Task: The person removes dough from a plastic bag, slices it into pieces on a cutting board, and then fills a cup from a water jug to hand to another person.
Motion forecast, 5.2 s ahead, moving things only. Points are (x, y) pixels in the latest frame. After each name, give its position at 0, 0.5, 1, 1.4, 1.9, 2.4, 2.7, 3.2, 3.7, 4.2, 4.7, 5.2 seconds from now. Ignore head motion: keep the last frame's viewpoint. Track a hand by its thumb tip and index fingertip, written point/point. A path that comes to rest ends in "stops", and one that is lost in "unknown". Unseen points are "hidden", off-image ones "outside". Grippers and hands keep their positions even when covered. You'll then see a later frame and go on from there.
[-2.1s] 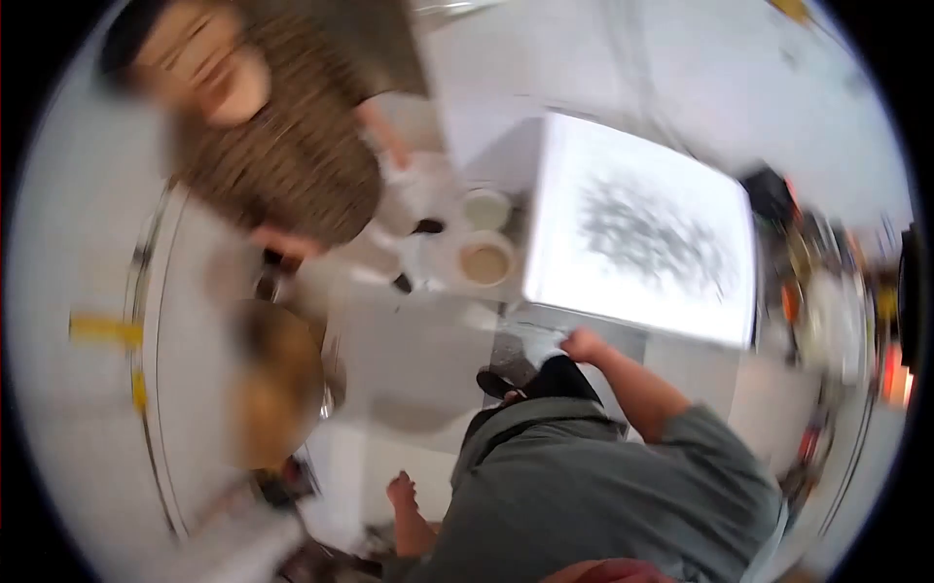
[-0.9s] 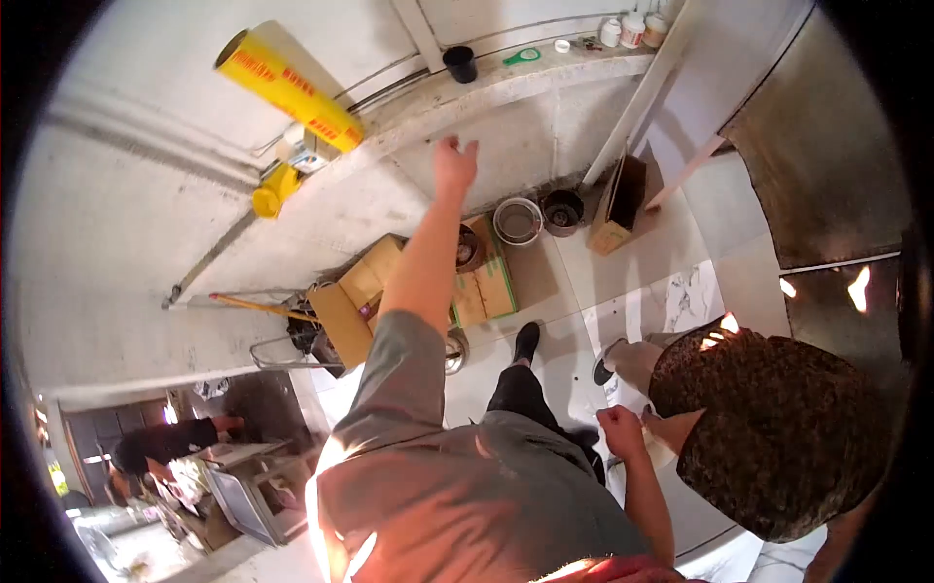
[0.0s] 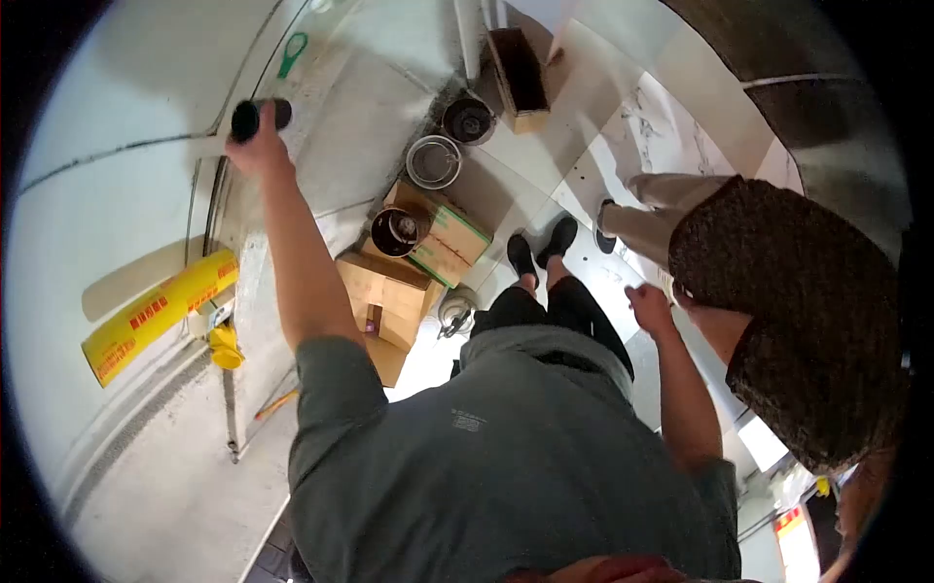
black cup: (260, 118) (430, 176) (804, 74) hidden hidden hidden hidden (899, 292) (869, 374) (866, 405) (846, 418) (848, 442)
split fabric door curtain: (788, 80) (788, 80) (772, 19) hidden (884, 243) (876, 316) hidden hidden hidden hidden hidden hidden
left hand: (272, 104)/(244, 126) (457, 177)/(405, 161) (802, 91)/(801, 50) unknown
right hand: (625, 289)/(634, 299) (661, 136)/(682, 138) (812, 124)/(830, 124) (864, 210)/(864, 216) (878, 191)/(879, 201) (840, 190)/(834, 204) (869, 206)/(865, 221) (898, 281)/(897, 296) (872, 365)/(867, 377) (868, 399)/(864, 408) (850, 412)/(843, 421) (851, 437)/(847, 442)

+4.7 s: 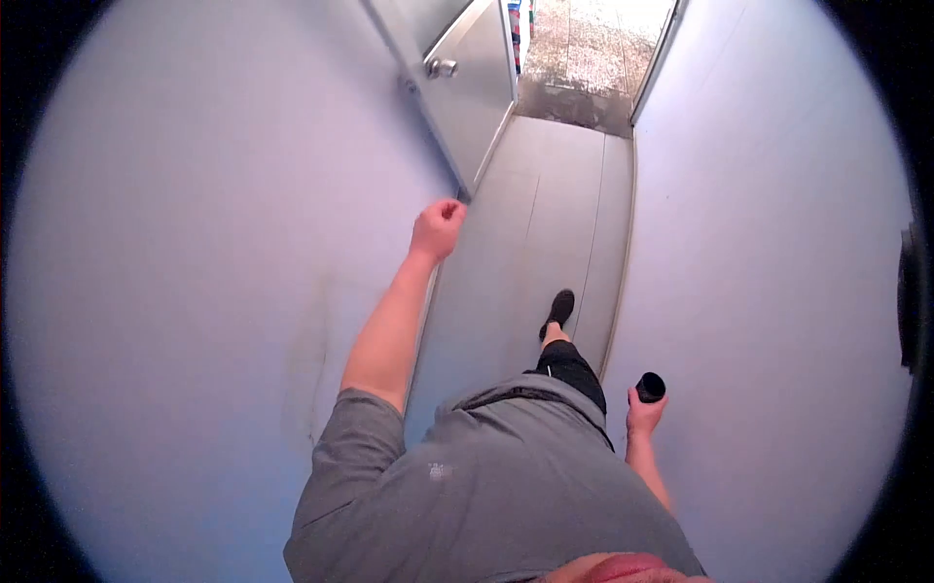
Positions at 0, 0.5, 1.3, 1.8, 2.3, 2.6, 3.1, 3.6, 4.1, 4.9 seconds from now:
black cup: (649, 388) (678, 116) (642, 5) outside outside outside outside outside outside outside
left hand: (463, 215)/(458, 219) (467, 167)/(463, 177) unknown
right hand: (632, 386)/(661, 386) (663, 121)/(682, 120) (632, 3)/(647, 7) outside outside outside outside outside outside outside

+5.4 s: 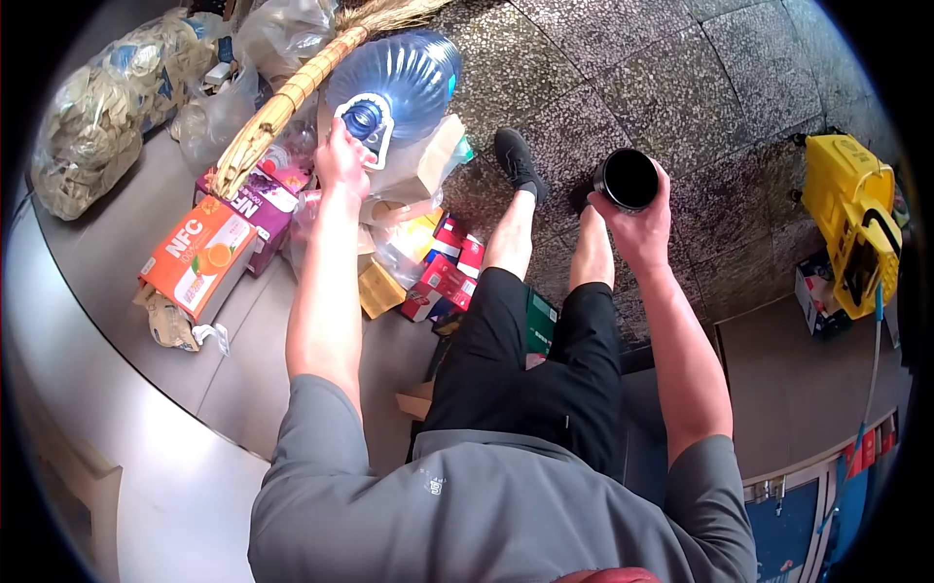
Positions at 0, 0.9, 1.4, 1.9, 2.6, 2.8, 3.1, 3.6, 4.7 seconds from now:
black cup: (628, 179) (587, 140) (588, 122) (617, 122) (643, 132) stops
large blue plastic water jug: (391, 90) (451, 81) (507, 76) (557, 80) (599, 90) (604, 90) (602, 90) (607, 93) (636, 101)
left hand: (336, 118)/(346, 136) (464, 98)/(462, 123) (552, 95)/(545, 123) (619, 108)/(611, 128) (644, 120)/(637, 132) (643, 119)/(638, 130) (638, 129)/(636, 132) (634, 135)/(634, 136) (645, 123)/(639, 131)
right hand: (592, 196)/(643, 159) (576, 154)/(602, 121) (583, 135)/(609, 104) (612, 133)/(637, 109) (639, 141)/(660, 123) (642, 139)/(662, 123) (638, 140)/(657, 123) stops

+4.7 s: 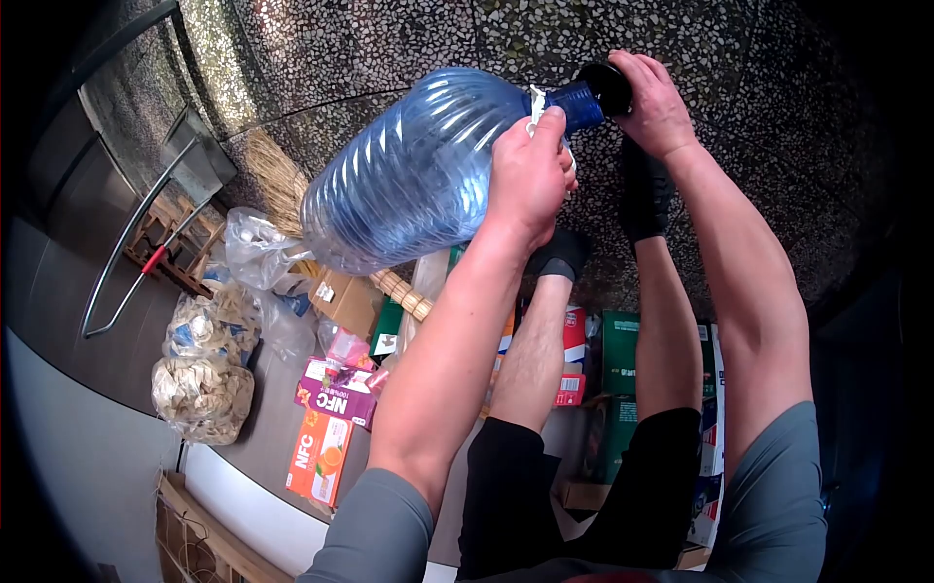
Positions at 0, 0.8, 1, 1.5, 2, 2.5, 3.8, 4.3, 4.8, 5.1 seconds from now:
black cup: (606, 89) (601, 97) (601, 101) (606, 101) (583, 140) (485, 286) hidden hidden outside (807, 560)
large blue plastic water jug: (420, 166) (407, 176) (408, 178) (414, 173) (362, 214) (236, 350) (279, 377) stops
left hand: (556, 108)/(557, 140) (539, 123)/(545, 154) (540, 126)/(547, 158) (550, 125)/(555, 155) (472, 197)/(478, 236) (270, 435)/(292, 449) (417, 519)/(414, 508) outside/(196, 569) unknown
right hand: (618, 103)/(610, 56) (612, 113)/(604, 60) (613, 115)/(605, 63) (617, 116)/(610, 64) (593, 155)/(577, 93) (509, 287)/(439, 244) unknown

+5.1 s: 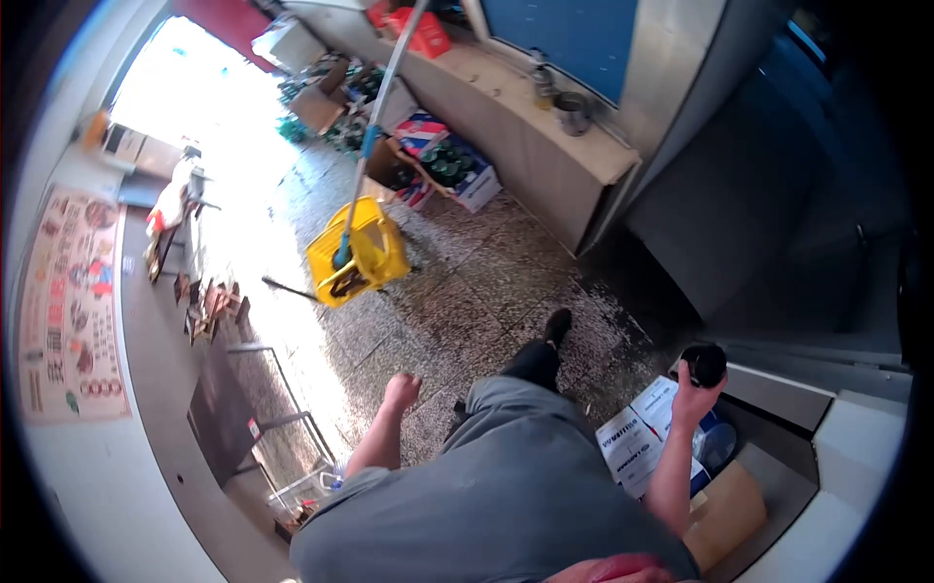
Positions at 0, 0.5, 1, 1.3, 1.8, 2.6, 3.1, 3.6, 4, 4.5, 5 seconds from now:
black cup: (702, 366) (797, 310) (846, 236) (857, 190) (854, 132) hidden hidden hidden hidden hidden hidden
left hand: (426, 382)/(418, 386) (747, 190)/(740, 183) (649, 201)/(642, 202) (722, 147)/(711, 149) (795, 63)/(789, 63) (788, 31)/(783, 32) (790, 39)/(787, 39) (797, 28)/(795, 28) unknown
right hand: (685, 363)/(720, 361) (795, 290)/(814, 308) (846, 219)/(858, 228) (855, 172)/(863, 180) (851, 115)/(858, 122) unknown

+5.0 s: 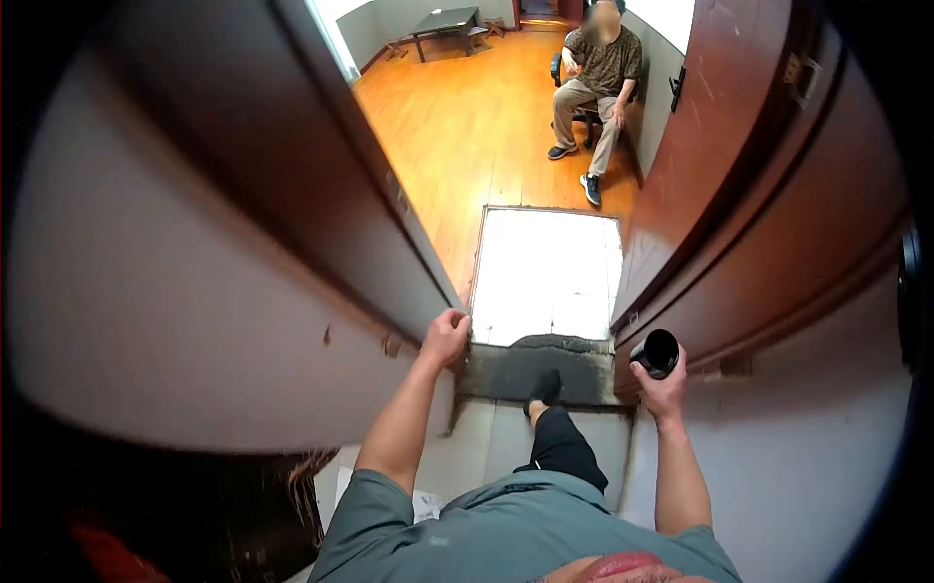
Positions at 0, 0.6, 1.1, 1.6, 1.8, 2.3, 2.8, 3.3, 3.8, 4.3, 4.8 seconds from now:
black cup: (657, 354) (610, 96) (584, 43) (579, 24) (572, 22) (571, 25) (573, 25) (575, 25) (582, 18) stops
left hand: (468, 317)/(463, 318) (456, 338)/(444, 351) (453, 128)/(451, 136) (484, 129)/(479, 136) (472, 127)/(471, 130) (461, 86)/(461, 90) (472, 98)/(471, 104) (480, 96)/(479, 101) (484, 94)/(484, 100) (498, 92)/(497, 98) (488, 113)/(488, 119)
right hand: (636, 365)/(664, 340) (607, 133)/(624, 121) (586, 71)/(601, 64) (578, 47)/(590, 44) (573, 42)/(585, 40) (571, 44)/(583, 43) (572, 45)/(585, 42) (575, 43)/(589, 40) (583, 64)/(596, 64) (590, 109)/(597, 112) (579, 108)/(586, 109)

